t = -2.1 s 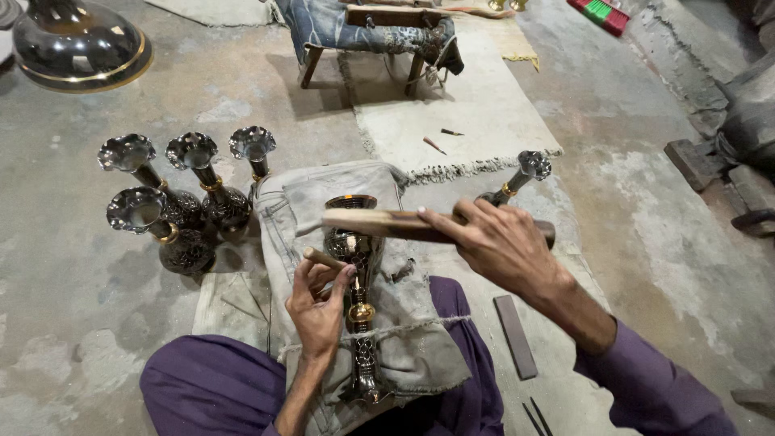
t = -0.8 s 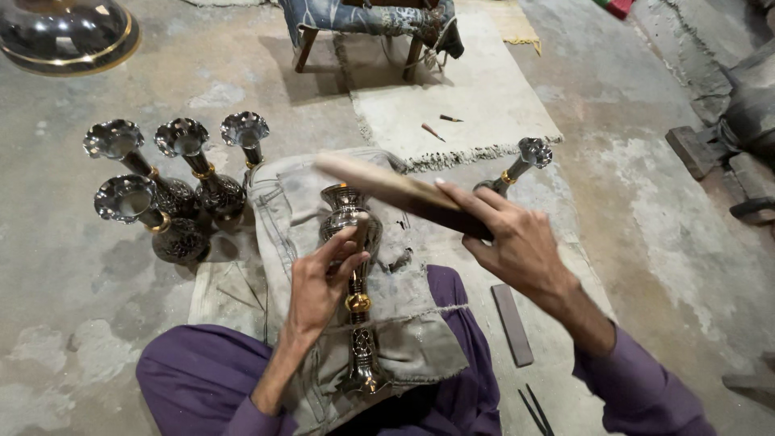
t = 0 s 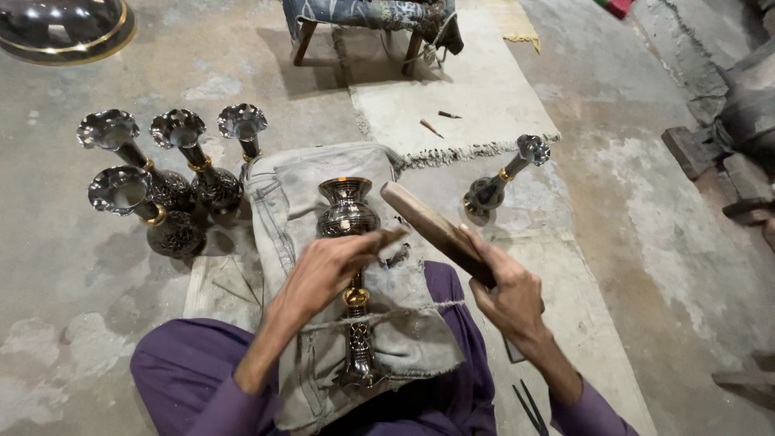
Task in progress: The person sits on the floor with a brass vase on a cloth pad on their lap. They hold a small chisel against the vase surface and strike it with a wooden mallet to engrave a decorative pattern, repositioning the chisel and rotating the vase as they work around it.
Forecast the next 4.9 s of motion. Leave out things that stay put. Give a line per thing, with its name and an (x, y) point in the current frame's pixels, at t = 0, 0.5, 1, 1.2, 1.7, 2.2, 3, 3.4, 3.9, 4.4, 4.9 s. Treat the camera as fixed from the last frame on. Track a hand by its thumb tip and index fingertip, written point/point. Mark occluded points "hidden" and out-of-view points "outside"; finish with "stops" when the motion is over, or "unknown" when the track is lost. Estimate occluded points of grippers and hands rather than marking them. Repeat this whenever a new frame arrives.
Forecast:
long flat wooden mallet: (446, 239) (439, 218) (380, 180) (375, 189) (348, 203) (372, 195) (419, 188) (439, 214) (477, 233) (458, 250) (462, 208)
small wooden-handled chisel: (385, 240) (329, 235) (331, 238) (330, 239) (328, 249) (332, 247) (359, 232) (372, 232) (386, 240) (358, 239) (350, 233)
left hand: (369, 261)/(387, 238) (345, 251)/(327, 226) (344, 252)/(325, 229) (344, 254)/(321, 231) (344, 256)/(322, 239) (349, 258)/(324, 234) (360, 255)/(351, 223) (362, 255)/(367, 223) (370, 263)/(384, 230) (357, 255)/(354, 222) (355, 257)/(347, 222)
right hand: (479, 280)/(469, 232) (473, 231)/(443, 198) (424, 184)/(383, 156) (406, 182)/(363, 160) (387, 197)/(343, 170) (402, 200)/(369, 165) (457, 229)/(444, 179) (475, 248)/(466, 202) (479, 276)/(493, 230) (485, 288)/(483, 243) (483, 223)/(468, 188)

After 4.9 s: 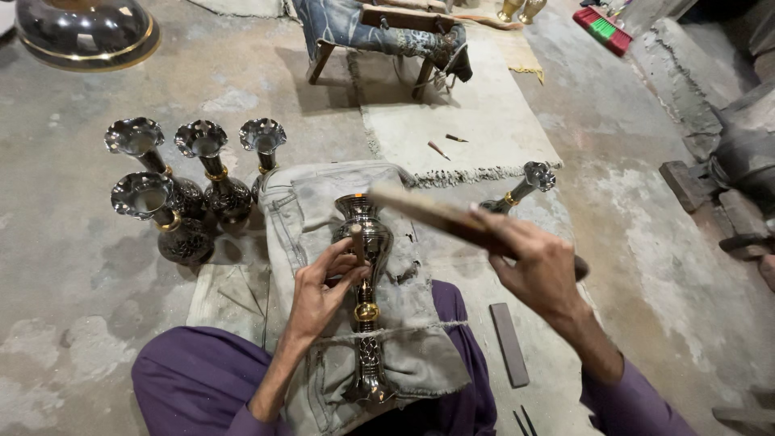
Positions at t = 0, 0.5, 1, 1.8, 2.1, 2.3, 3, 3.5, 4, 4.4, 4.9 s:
long flat wooden mallet: (470, 229) (443, 211) (423, 254) (354, 399) (476, 331) (477, 306) (440, 239) (415, 205) (383, 192) (390, 206) (437, 199)
small wooden-handled chisel: (358, 248) (348, 252) (296, 281) (318, 309) (304, 277) (319, 255) (347, 250) (349, 250) (344, 252) (335, 258) (333, 256)
left hand: (362, 272)/(356, 237) (359, 271)/(348, 241) (315, 293)/(290, 269) (335, 316)/(311, 296) (317, 290)/(296, 270) (333, 268)/(313, 238) (357, 273)/(343, 238) (357, 272)/(343, 241) (357, 269)/(339, 242) (352, 272)/(328, 248) (351, 267)/(325, 247)
right hand: (490, 244)/(478, 209) (462, 209)/(423, 189) (439, 314)/(440, 265) (387, 412)/(381, 380) (427, 359)/(437, 341) (414, 342)/(427, 332) (471, 263)/(455, 224) (462, 217)/(429, 185) (432, 202)/(393, 175) (418, 198)/(375, 176) (465, 200)/(419, 176)

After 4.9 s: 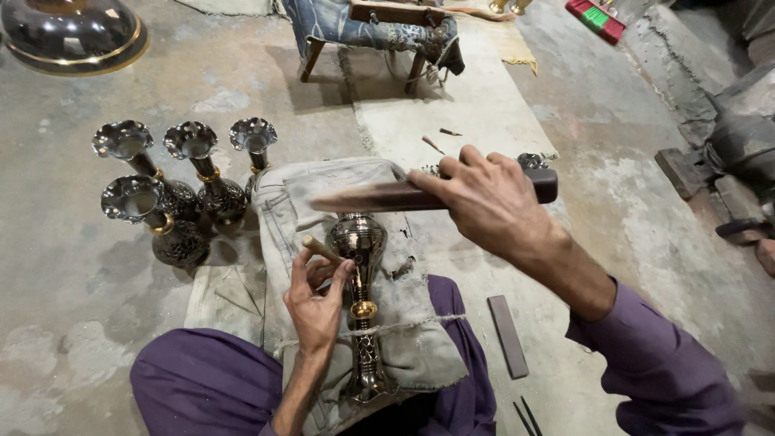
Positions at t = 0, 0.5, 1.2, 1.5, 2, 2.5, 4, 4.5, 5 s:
long flat wooden mallet: (430, 194) (386, 201) (401, 212) (413, 206) (430, 218) (434, 238) (463, 270) (434, 273) (447, 264)
small wooden-handled chisel: (328, 254) (328, 256) (333, 254) (331, 253) (347, 248) (374, 249) (396, 268) (399, 270) (397, 264)
left hand: (347, 265)/(320, 246) (345, 265)/(320, 246) (347, 269)/(323, 242) (348, 269)/(324, 243) (353, 270)/(340, 239) (361, 272)/(368, 238) (377, 278)/(399, 257) (375, 275)/(400, 255) (376, 272)/(394, 251)
right hand: (458, 194)/(411, 171) (406, 191)/(361, 177) (423, 199)/(383, 179) (432, 200)/(397, 179) (450, 216)/(425, 191) (467, 256)/(451, 221) (443, 313)/(452, 310) (434, 308)/(443, 299) (442, 304)/(450, 295)

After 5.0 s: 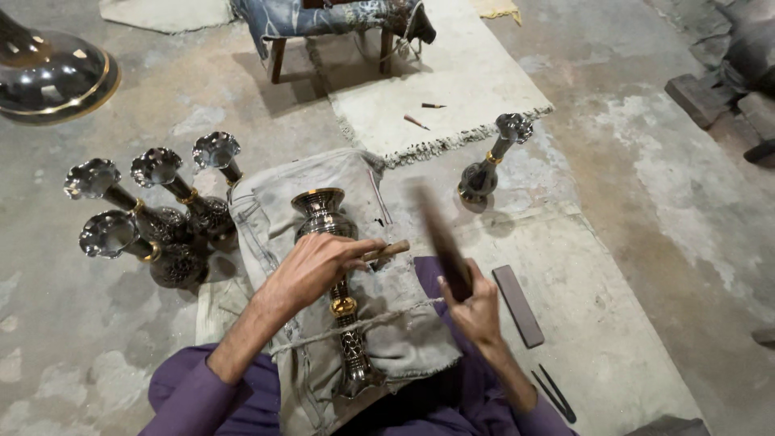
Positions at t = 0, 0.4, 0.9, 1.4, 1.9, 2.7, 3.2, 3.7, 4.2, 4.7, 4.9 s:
long flat wooden mallet: (442, 242) (425, 248) (408, 238) (388, 218) (396, 211) (469, 219) (477, 262) (463, 271) (463, 243) (432, 247) (396, 186)
small wooden-handled chisel: (385, 252) (377, 248) (321, 249) (322, 253) (333, 241) (380, 246) (389, 262) (386, 269) (330, 245) (321, 250) (322, 249)
left hand: (364, 264)/(380, 239) (360, 266)/(373, 238) (336, 260)/(317, 236) (335, 262)/(312, 239) (342, 255)/(339, 232) (363, 264)/(378, 234) (367, 276)/(388, 255) (363, 280)/(387, 255) (336, 261)/(337, 231) (336, 268)/(315, 240) (336, 267)/(315, 239)
right hand: (442, 284)/(450, 273) (442, 285)/(448, 263) (450, 263)/(432, 224) (432, 219)/(397, 192) (443, 220)/(419, 193) (451, 274)/(454, 245) (449, 288)/(455, 269) (453, 289)/(458, 276) (461, 285)/(465, 269) (399, 311)/(400, 295) (418, 256)/(421, 213)

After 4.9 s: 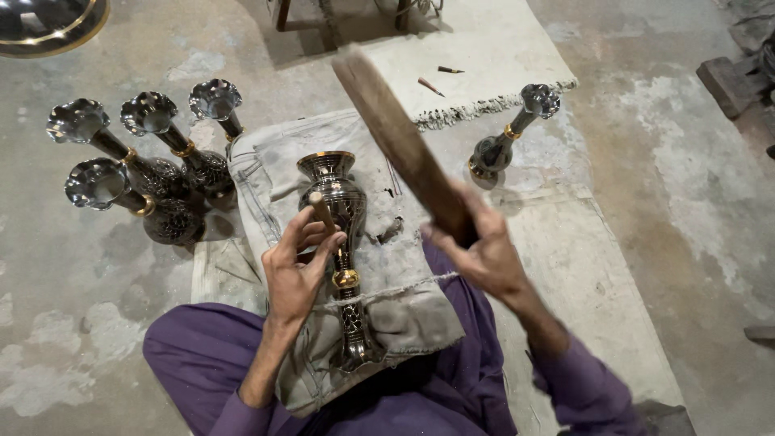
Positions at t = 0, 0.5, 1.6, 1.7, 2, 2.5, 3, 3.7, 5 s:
long flat wooden mallet: (409, 155) (373, 173) (370, 179) (375, 189) (373, 170) (400, 169) (429, 180) (449, 237) (376, 319)
small wooden-handled chisel: (326, 217) (323, 219) (324, 228) (327, 228) (327, 218) (349, 209) (370, 210) (391, 232) (299, 266)
left hand: (339, 236)/(318, 205) (339, 237)/(315, 209) (338, 237)/(311, 214) (340, 237)/(314, 216) (343, 235)/(317, 208) (345, 228)/(346, 200) (362, 233)/(366, 199) (355, 241)/(388, 222) (315, 277)/(292, 251)
right hand: (426, 232)/(433, 187) (414, 173)/(372, 140) (427, 179)/(392, 148) (423, 174)/(387, 153) (436, 171)/(409, 145) (455, 187)/(438, 158) (462, 221)/(454, 187) (467, 278)/(467, 250) (392, 352)/(395, 323)

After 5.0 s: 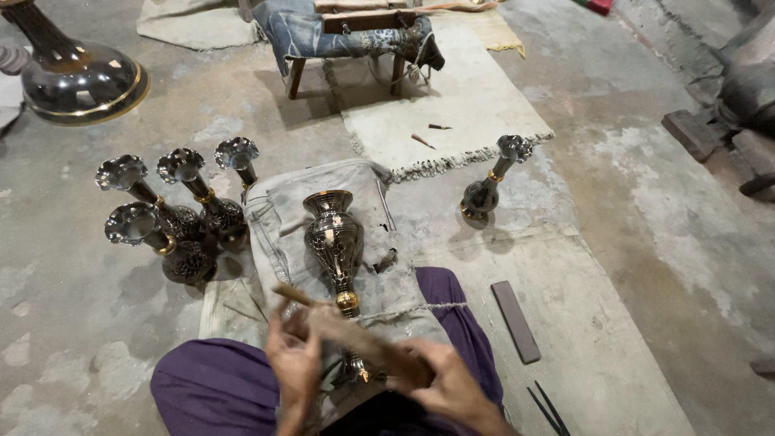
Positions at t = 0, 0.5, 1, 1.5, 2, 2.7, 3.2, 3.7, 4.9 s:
long flat wooden mallet: (375, 350) (445, 272) (426, 200) (366, 177) (382, 158) (454, 188) (455, 249) (432, 240) (383, 155)
small wooden-handled chisel: (303, 299) (301, 217) (324, 215) (325, 217) (339, 204) (377, 212) (388, 231) (357, 197) (341, 203)
left hand: (317, 309)/(296, 286) (317, 233)/(295, 205) (337, 226)/(316, 200) (336, 229)/(316, 203) (343, 224)/(333, 196) (363, 231)/(377, 201) (364, 243)/(388, 222) (351, 219)/(357, 184) (349, 223)/(334, 193)
right hand: (392, 384)/(394, 354) (403, 328)/(413, 324) (432, 262)/(443, 225) (434, 204)/(409, 167) (442, 196)/(420, 161) (466, 253)/(462, 201) (452, 288)/(465, 248) (462, 272)/(455, 236) (441, 183)/(404, 148)

